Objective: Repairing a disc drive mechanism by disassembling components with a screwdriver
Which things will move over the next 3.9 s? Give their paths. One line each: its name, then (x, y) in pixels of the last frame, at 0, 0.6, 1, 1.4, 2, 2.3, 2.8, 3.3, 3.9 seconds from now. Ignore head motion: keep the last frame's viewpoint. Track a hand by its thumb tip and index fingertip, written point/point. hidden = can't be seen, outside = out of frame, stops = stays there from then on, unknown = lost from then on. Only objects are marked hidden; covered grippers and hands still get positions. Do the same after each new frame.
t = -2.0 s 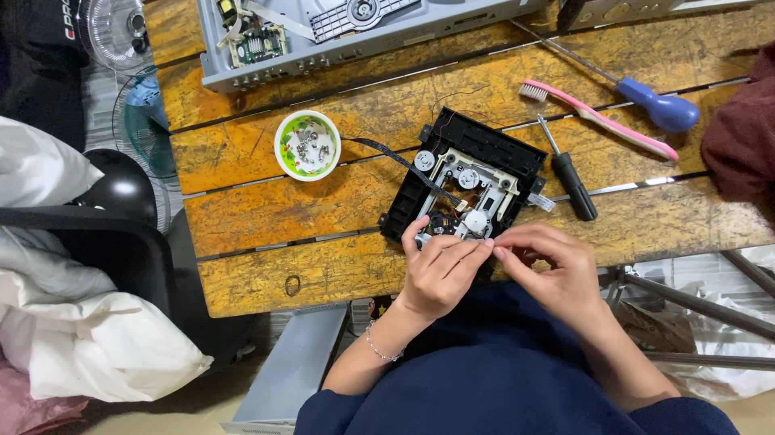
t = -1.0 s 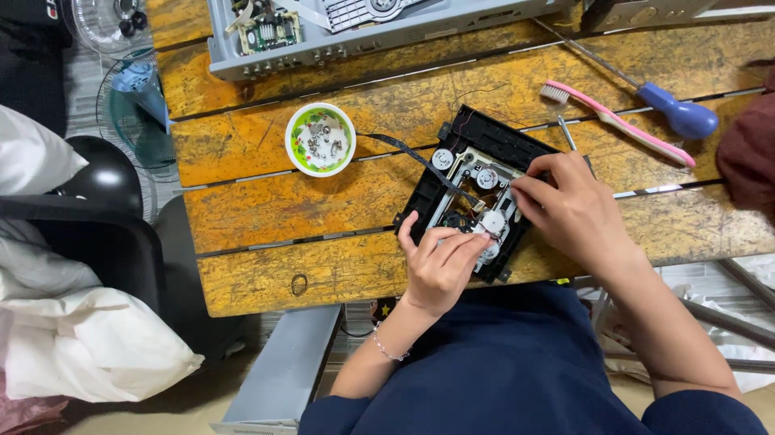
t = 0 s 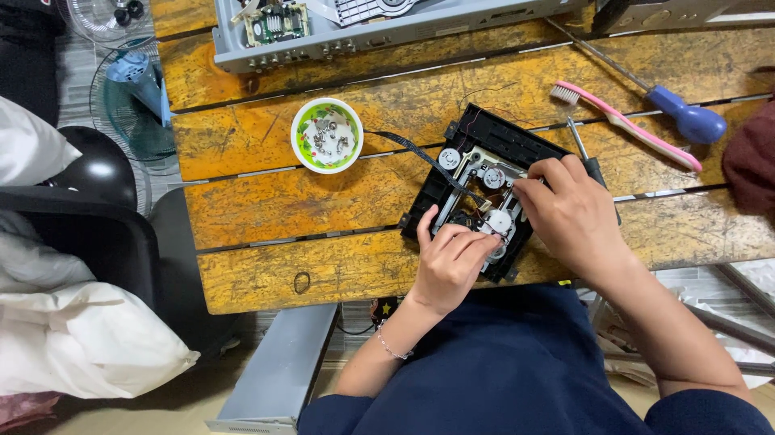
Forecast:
black-handled screwdriver: (593, 170) (593, 170) (593, 170) (593, 170) (598, 184) (657, 178) (583, 201) (581, 196) (558, 187)
left hand: (499, 238)/(496, 240) (500, 240)/(497, 239) (500, 239)/(496, 240) (500, 240)/(496, 240) (508, 235)/(500, 222) (525, 228)/(506, 201) (520, 225)/(500, 192) (518, 223)/(501, 193) (520, 223)/(502, 198)
right hand: (524, 185)/(524, 186) (526, 187)/(525, 187) (536, 192)/(527, 187) (535, 191)/(525, 184) (592, 205)/(621, 188) (661, 184)/(678, 181) (574, 206)/(592, 190) (572, 202)/(586, 185) (560, 190)/(554, 162)

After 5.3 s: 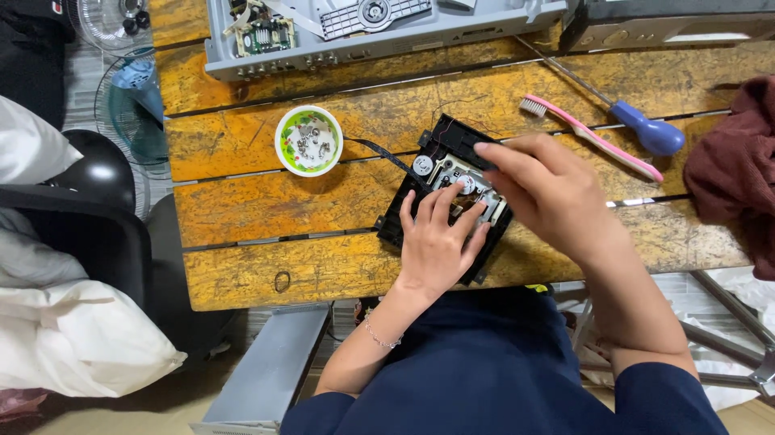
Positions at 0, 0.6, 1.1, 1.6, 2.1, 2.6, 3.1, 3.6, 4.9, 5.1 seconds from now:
black-handled screwdriver: (489, 164) (485, 167) (515, 189) (519, 172) (519, 172) (513, 188) (504, 196) (507, 192) (508, 169) (509, 157)
right hand: (493, 177)/(478, 159) (471, 190)/(474, 160) (478, 185)/(478, 169) (491, 177)/(494, 162) (494, 180)/(493, 155) (495, 188)/(492, 177) (500, 201)/(485, 176) (510, 202)/(497, 172) (487, 174)/(483, 154) (484, 163)/(488, 140)

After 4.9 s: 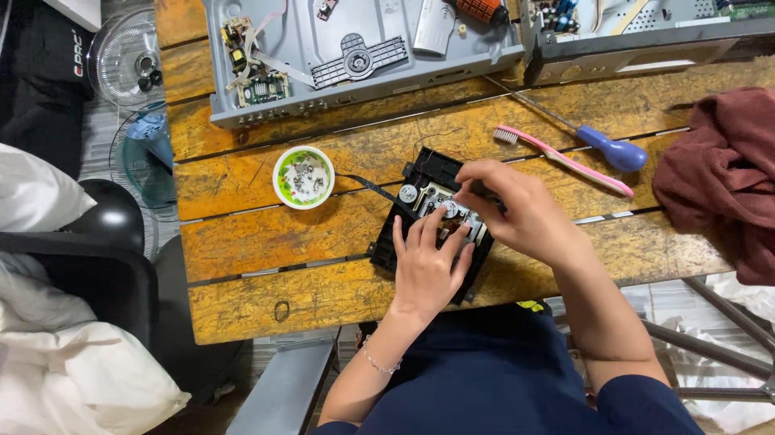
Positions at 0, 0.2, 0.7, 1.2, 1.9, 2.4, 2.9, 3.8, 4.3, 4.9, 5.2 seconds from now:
black disc drive mechanism: (438, 224) (439, 225) (442, 227) (443, 228) (445, 226) (448, 230) (439, 229) (436, 214) (436, 205) (437, 204) (429, 209)
black-handled screwdriver: (481, 190) (482, 179) hidden hidden (523, 148) (553, 190) (596, 193) (463, 303) (547, 284) (430, 333) (425, 361)
left hand: (472, 243)/(466, 228) (472, 243)/(466, 229) (474, 247)/(471, 232) (473, 251)/(464, 240) (483, 297)/(464, 254) (461, 303)/(448, 250) (431, 310)/(420, 261) (435, 295)/(388, 258) (417, 279)/(389, 245) (412, 273)/(389, 245) (421, 288)/(410, 273)
right hand: (465, 196)/(458, 178) (462, 186)/(462, 166) (454, 162)/(456, 127) (449, 179)/(447, 159) (502, 147)/(521, 111) (572, 188)/(588, 161) (641, 185)/(664, 163) (473, 320)/(496, 308) (542, 301)/(575, 299) (413, 341)/(437, 328) (446, 377)/(458, 361)

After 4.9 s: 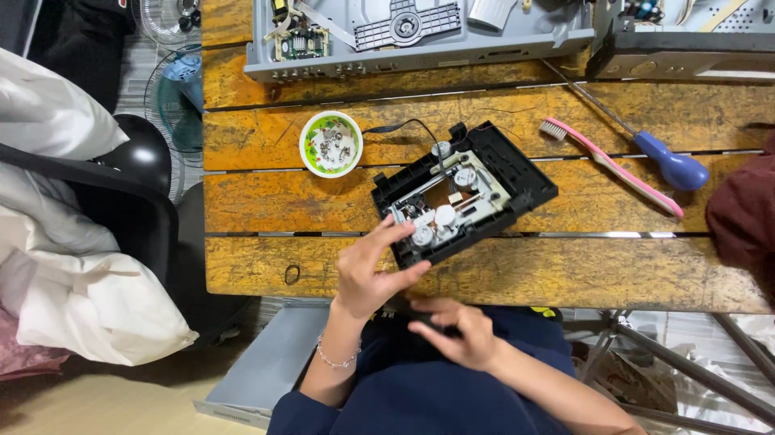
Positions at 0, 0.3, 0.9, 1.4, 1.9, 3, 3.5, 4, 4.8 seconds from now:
black disc drive mechanism: (464, 197) (454, 200) (487, 196) (486, 194) stops
black-handled screwdriver: (434, 325) (424, 352) (578, 236) (548, 224) (537, 212) (528, 220) (558, 207) (648, 246) (636, 243)
left hand: (426, 264)/(406, 231) (432, 279)/(423, 263) (453, 276)/(452, 248) (452, 275)/(431, 212) (454, 269)/(437, 218) (458, 272)/(441, 225) (457, 274)/(439, 226) (448, 268)/(438, 229) (431, 152)/(421, 123)
right hand: (415, 330)/(441, 322) (443, 372)/(457, 359) (609, 247)/(630, 234) (573, 239)/(577, 231) (559, 223)/(540, 196) (538, 223)/(508, 195) (531, 206)/(557, 189) (697, 223)/(711, 208) (650, 205)/(673, 188)

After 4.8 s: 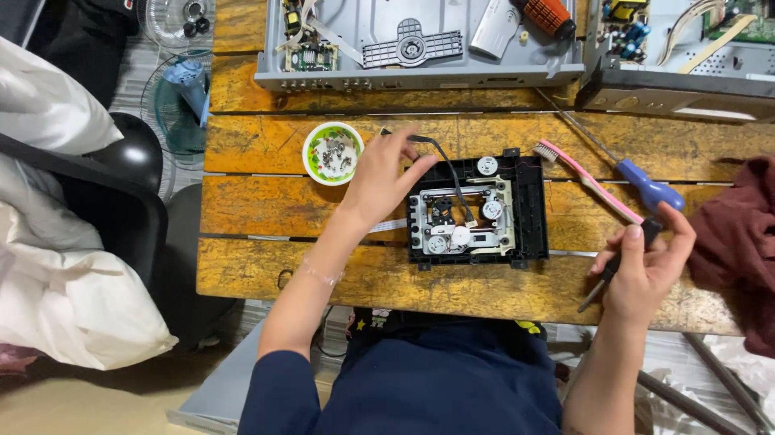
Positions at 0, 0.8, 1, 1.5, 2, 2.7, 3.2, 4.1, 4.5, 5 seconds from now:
black cable with connector: (443, 156) (442, 143) (407, 139) (306, 208) (405, 261) (434, 287) (454, 304) stops
left hand: (433, 163)/(425, 136) (441, 133)/(415, 101) (410, 142)/(374, 102) (279, 173)/(290, 162) (359, 363)/(405, 325) (418, 265)/(414, 251) (416, 257)/(417, 247) (330, 165)/(330, 157) (336, 170)/(335, 164) (341, 172)/(337, 168)
right hand: (634, 225)/(656, 210) (643, 228)/(659, 215) (644, 228)/(660, 216) (643, 228)/(658, 216) (640, 230)/(655, 218) (640, 231)/(648, 218) (638, 231)/(647, 219) stops

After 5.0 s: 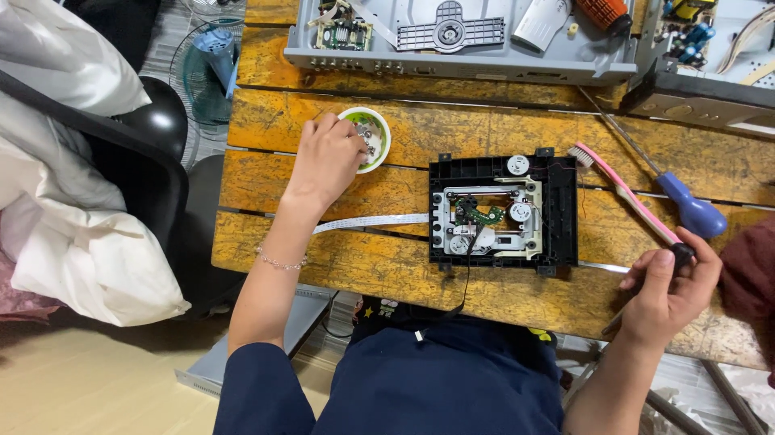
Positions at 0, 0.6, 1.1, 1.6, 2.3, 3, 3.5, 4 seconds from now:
black disc drive mechanism: (503, 211) (502, 208) (504, 210) (505, 207) (505, 207) (508, 215) (499, 227) (505, 223)
black-handled screwdriver: (656, 277) (653, 263) (690, 229) (510, 255) (671, 212) (599, 289) (596, 276) (599, 285)
left hand: (363, 156)/(360, 152) (463, 284)/(482, 250) (455, 265)/(474, 242) (437, 263)/(445, 230) (441, 270)/(460, 226) (432, 269)/(448, 240) (434, 295)/(466, 244) (427, 282)/(455, 222)
right hand: (669, 249)/(679, 237) (656, 240)/(662, 223) (667, 215)/(670, 200) (543, 263)/(492, 236) (634, 196)/(632, 207) (555, 284)/(572, 253) (560, 281)/(574, 246) (569, 285)/(580, 249)

